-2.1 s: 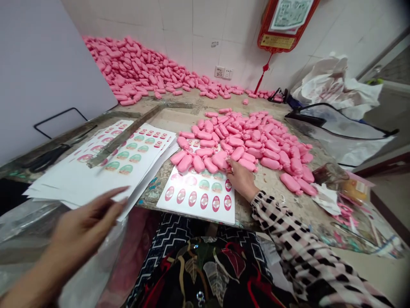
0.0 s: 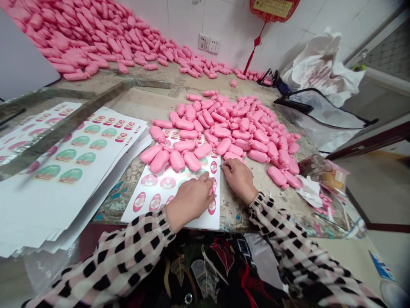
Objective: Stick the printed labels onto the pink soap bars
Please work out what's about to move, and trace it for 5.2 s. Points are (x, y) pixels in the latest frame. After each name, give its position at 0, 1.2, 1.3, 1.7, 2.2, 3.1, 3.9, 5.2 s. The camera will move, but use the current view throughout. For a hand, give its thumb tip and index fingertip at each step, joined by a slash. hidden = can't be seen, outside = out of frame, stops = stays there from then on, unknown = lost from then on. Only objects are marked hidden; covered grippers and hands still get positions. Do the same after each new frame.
pink soap bar: hidden hidden hidden hidden hidden hidden (194, 203) (186, 221)
oval pink label: (214, 167) (214, 167) (214, 167) (214, 167) (214, 167) (214, 168) (221, 190) (187, 221)
left hand: (213, 194)/(215, 184) (216, 194)/(218, 178) (216, 194)/(219, 177) (218, 196)/(220, 178) (218, 195)/(221, 178) (220, 198)/(222, 177) (197, 182)/(208, 181) (178, 190)/(203, 194)
right hand: (225, 166)/(224, 167) (223, 167)/(221, 167) (222, 168)/(220, 168) (224, 166)/(222, 165) (222, 168)/(220, 168) (217, 164)/(221, 167) (229, 193)/(231, 193) (194, 223)/(197, 221)

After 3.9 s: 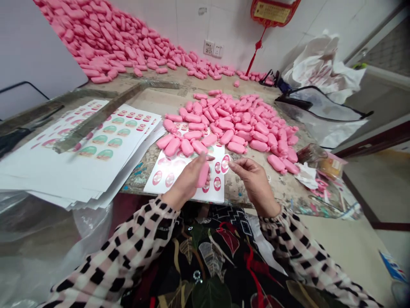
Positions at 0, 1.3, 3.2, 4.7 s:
pink soap bar: (203, 175) (197, 189) hidden hidden
pink soap bar: (199, 147) (199, 147) (196, 147) (213, 184)
oval pink label: (225, 163) (198, 187) hidden hidden
left hand: (206, 155)/(214, 160) (191, 163)/(210, 169) unknown
right hand: (232, 165)/(234, 167) (204, 187)/(206, 189) (195, 150)/(200, 147) (226, 164)/(226, 167)

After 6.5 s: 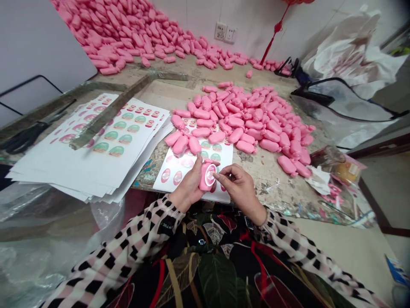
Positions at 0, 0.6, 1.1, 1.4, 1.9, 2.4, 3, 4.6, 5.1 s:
pink soap bar: (207, 177) (207, 179) (207, 180) (207, 180) (206, 179) (202, 175) (201, 175) (181, 164) (194, 176)
oval pink label: (210, 175) (208, 179) (210, 178) (209, 177) (208, 176) (204, 181) (204, 183) (209, 187) (210, 181)
small dark tweezers: hidden hidden hidden hidden (213, 189) (209, 188) (211, 194) (219, 181) (225, 177)
left hand: (200, 153)/(218, 164) (202, 156)/(219, 165) (203, 158)/(220, 168) (200, 156)/(217, 166) (195, 155)/(210, 166) (193, 154)/(205, 166) (191, 153)/(203, 164) (170, 149)/(182, 155) (206, 169)/(197, 164)
right hand: (217, 175)/(220, 178) (215, 178)/(217, 181) (216, 184)/(219, 183) (216, 182)/(219, 181) (217, 190)/(212, 185) (216, 192)/(207, 189) (213, 197)/(206, 191) (207, 188)/(215, 190) (213, 180)/(216, 184)

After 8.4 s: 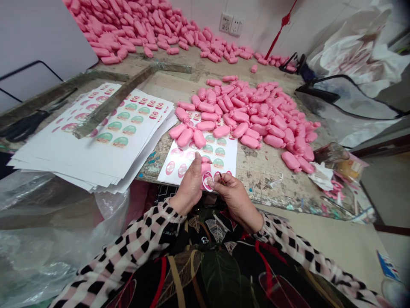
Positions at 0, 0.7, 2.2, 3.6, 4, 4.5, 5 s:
left hand: (194, 153)/(208, 161) (198, 153)/(210, 163) (199, 156)/(212, 164) (203, 159)/(214, 166) (202, 159)/(214, 166) (201, 158)/(213, 166) (206, 161)/(211, 167)

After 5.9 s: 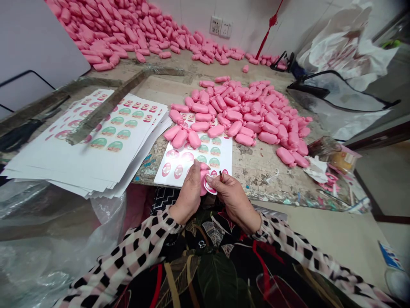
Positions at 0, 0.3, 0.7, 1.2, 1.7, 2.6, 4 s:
oval pink label: (210, 185) (210, 185) (210, 185) (211, 186) (208, 185) (205, 185) (197, 181)
right hand: (209, 179)/(215, 187) (208, 180)/(215, 187) (209, 180)/(215, 186) (208, 181)/(212, 186) (208, 180)/(213, 187) (207, 185)/(209, 188) (201, 193)/(214, 183)

